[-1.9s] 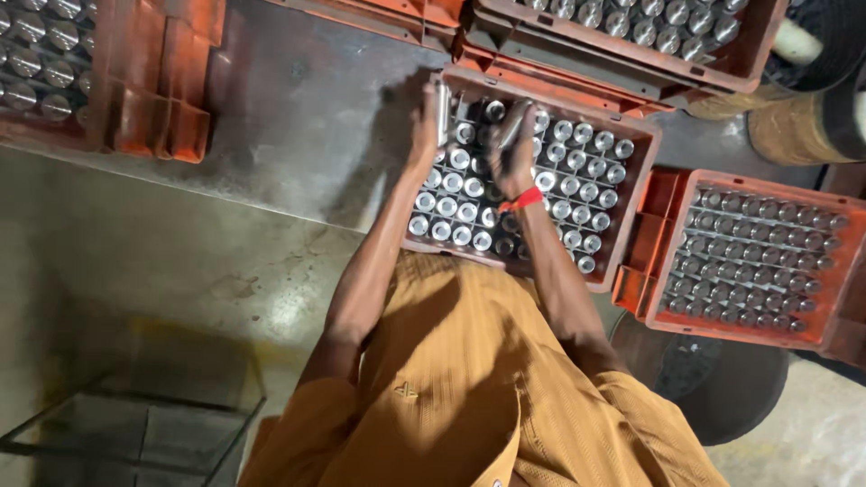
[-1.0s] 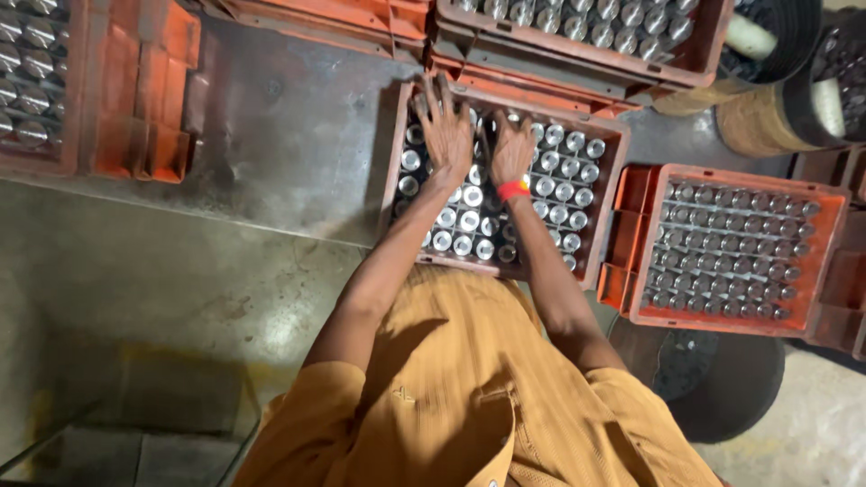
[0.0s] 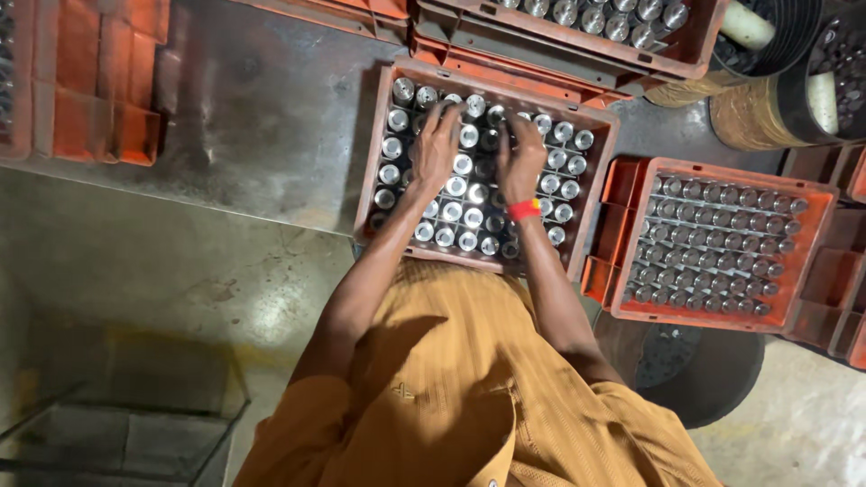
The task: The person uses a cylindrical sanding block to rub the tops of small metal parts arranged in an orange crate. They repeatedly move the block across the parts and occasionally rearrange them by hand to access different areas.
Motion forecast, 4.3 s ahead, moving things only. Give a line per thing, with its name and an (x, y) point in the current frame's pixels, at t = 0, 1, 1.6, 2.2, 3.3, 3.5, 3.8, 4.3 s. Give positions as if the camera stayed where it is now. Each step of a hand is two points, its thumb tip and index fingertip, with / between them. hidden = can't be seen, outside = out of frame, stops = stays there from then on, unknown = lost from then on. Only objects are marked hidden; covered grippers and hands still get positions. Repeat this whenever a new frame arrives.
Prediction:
shiny metal cylinder: hidden hidden hidden hidden (609, 156) (604, 177) (577, 171) hidden
left hand: (466, 115)/(474, 91) (505, 104)/(496, 101) (558, 126)/(533, 97) (555, 98)/(546, 94) (399, 178)/(397, 167) (381, 173)/(383, 163) (374, 165)/(375, 156) (410, 131)/(397, 98)
right hand: (501, 114)/(506, 99) (553, 107)/(557, 94) (554, 122)/(571, 105) (634, 126)/(632, 109) (637, 152)/(630, 141) (632, 156)/(627, 144) (576, 169)/(599, 144) (428, 137)/(435, 122)

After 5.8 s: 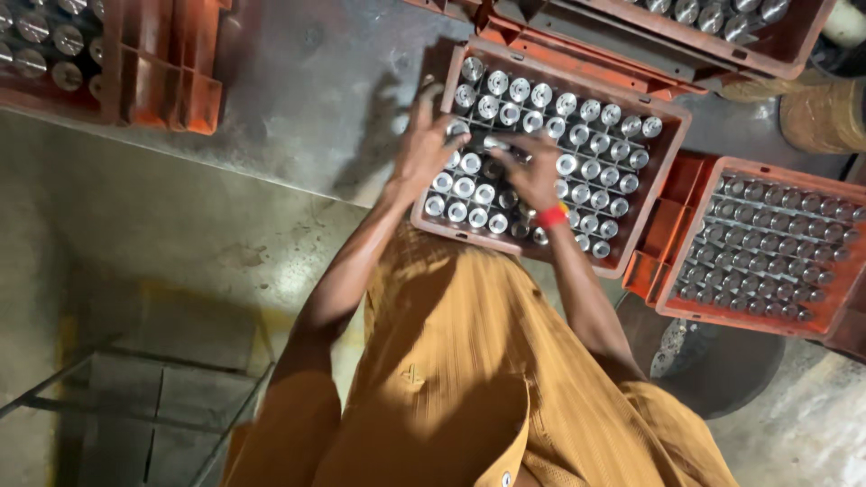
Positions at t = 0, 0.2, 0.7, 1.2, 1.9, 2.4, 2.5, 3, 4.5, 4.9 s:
shiny metal cylinder: (503, 145) (532, 154) hidden hidden hidden hidden hidden hidden hidden hidden
shiny metal cylinder: hidden hidden hidden hidden hidden (520, 195) (503, 213) hidden hidden hidden
left hand: (469, 136)/(457, 120) (460, 121)/(453, 113) (441, 172)/(448, 146) (444, 150)/(448, 142) (444, 187)/(439, 166) (440, 163)/(437, 153) (455, 183)/(446, 163) (437, 216)/(446, 207) (520, 117)/(507, 92) (520, 108)/(508, 94)
right hand: (496, 146)/(504, 133) (539, 135)/(539, 118) (482, 170)/(484, 152) (530, 158)/(531, 145) (465, 196)/(473, 186) (517, 189)/(517, 182) (494, 201)/(501, 189) (473, 223)/(474, 211) (530, 126)/(541, 115) (581, 124)/(591, 107)

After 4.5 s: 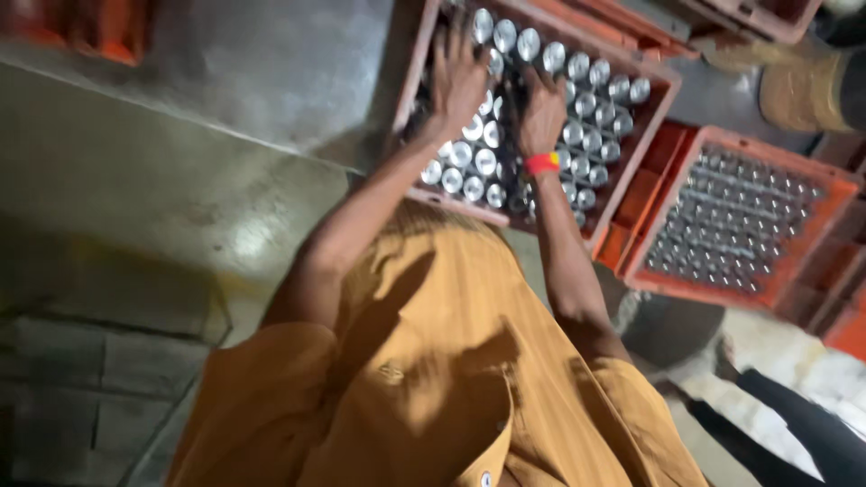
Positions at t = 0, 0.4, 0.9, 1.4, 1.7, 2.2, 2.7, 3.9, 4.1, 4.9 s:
shiny metal cylinder: hidden hidden hidden hidden hidden hidden hidden (531, 179) (510, 176) hidden
left hand: (500, 69)/(487, 39) (501, 58)/(489, 40) (472, 89)/(490, 59) (490, 98)/(480, 76) (493, 85)/(485, 70) (468, 130)/(486, 103) (469, 139)/(460, 120) (465, 144)/(454, 132) (467, 159)/(457, 134) (452, 183)/(450, 173)
right hand: (510, 80)/(523, 69) (565, 80)/(577, 62) (513, 95)/(531, 71) (491, 101)/(503, 96) (574, 112)/(573, 106) (509, 134)/(517, 114) (504, 148)/(514, 139) (545, 165)/(545, 156) (495, 179)/(506, 163) (477, 203)/(482, 192)

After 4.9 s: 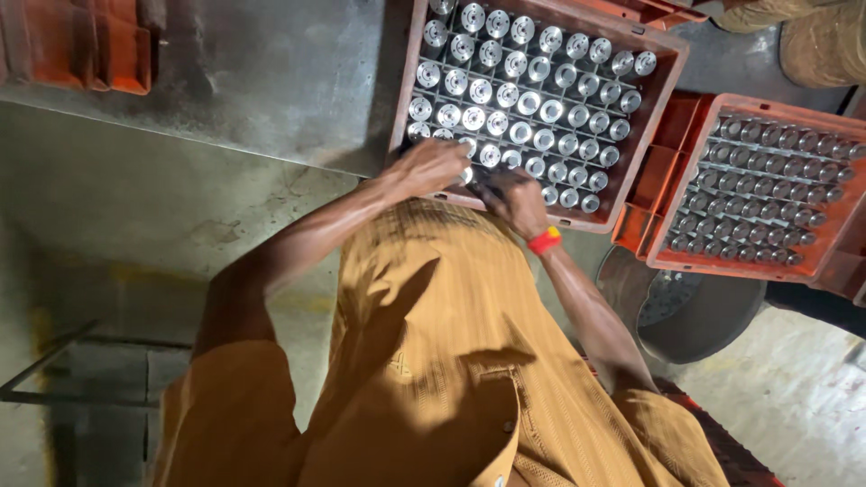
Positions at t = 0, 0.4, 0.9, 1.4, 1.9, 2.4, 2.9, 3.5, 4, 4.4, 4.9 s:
left hand: (460, 178)/(457, 167) (474, 162)/(464, 145) (490, 132)/(490, 117) (552, 70)/(537, 50) (514, 92)/(529, 64) (529, 100)/(515, 79) (519, 117)/(515, 98) (517, 131)/(499, 101) (506, 110)/(517, 113) (504, 152)/(522, 128) (501, 166)/(489, 144)
right hand: (487, 195)/(491, 183) (534, 168)/(530, 162) (542, 132)/(548, 120) (573, 76)/(588, 61) (555, 98)/(576, 74) (536, 110)/(550, 101) (561, 128)/(576, 113) (529, 137)/(540, 130) (616, 139)/(608, 122) (544, 154)/(551, 137) (540, 174)/(543, 157)

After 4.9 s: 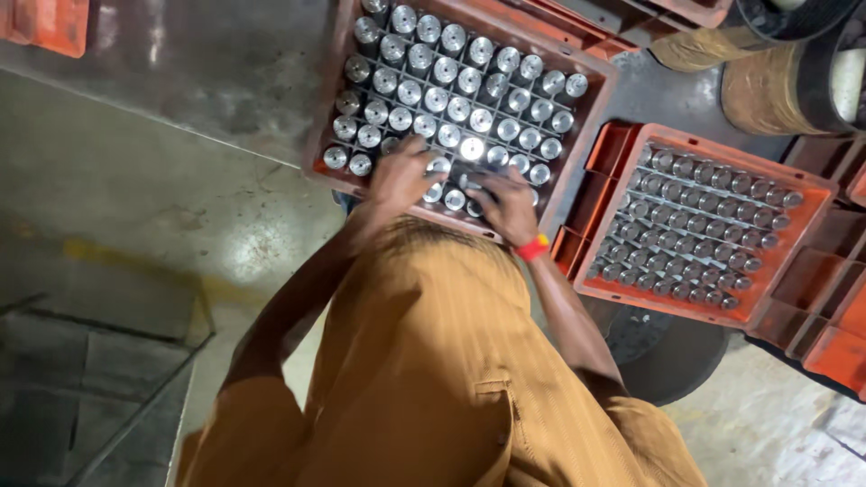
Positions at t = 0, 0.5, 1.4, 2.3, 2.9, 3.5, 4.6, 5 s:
left hand: (443, 178)/(435, 155) (432, 192)/(432, 170) (428, 190)/(441, 178) (443, 200)/(435, 179) (505, 114)/(496, 93) (519, 68)/(527, 88) (510, 123)/(499, 99) (502, 104)/(507, 106)
right hand: (475, 188)/(480, 172) (471, 200)/(484, 179) (476, 199)/(485, 191) (483, 203)/(487, 190) (539, 124)/(548, 111) (587, 108)/(590, 96) (513, 132)/(528, 124) (619, 142)/(606, 126)

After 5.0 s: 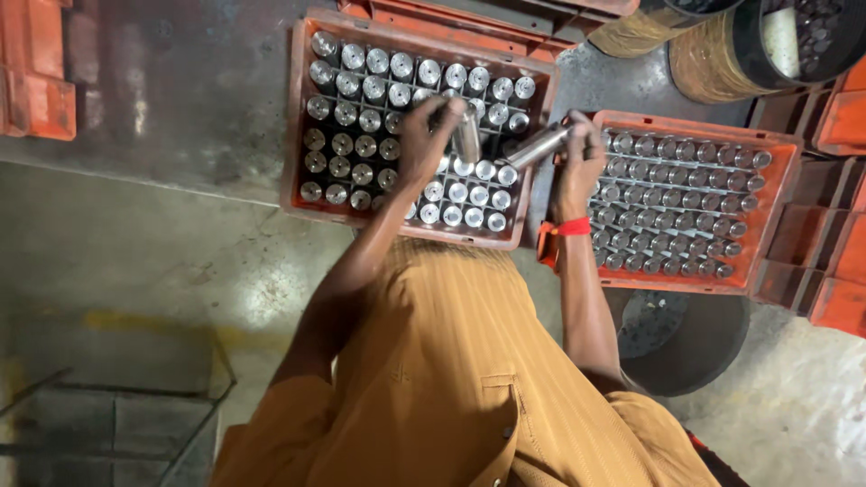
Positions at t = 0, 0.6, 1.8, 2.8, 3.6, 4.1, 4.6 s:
left hand: (460, 115)/(468, 116) (466, 168)/(463, 146) (462, 207)/(448, 187) (443, 228)/(462, 216) (456, 233)/(456, 209) (485, 208)/(500, 195) (520, 155)/(522, 154)
right hand: (575, 131)/(562, 119) (490, 172)/(495, 158) (473, 208)/(474, 195) (483, 230)/(488, 217) (491, 233)/(497, 215) (501, 236)/(494, 219) (543, 232)/(539, 223)

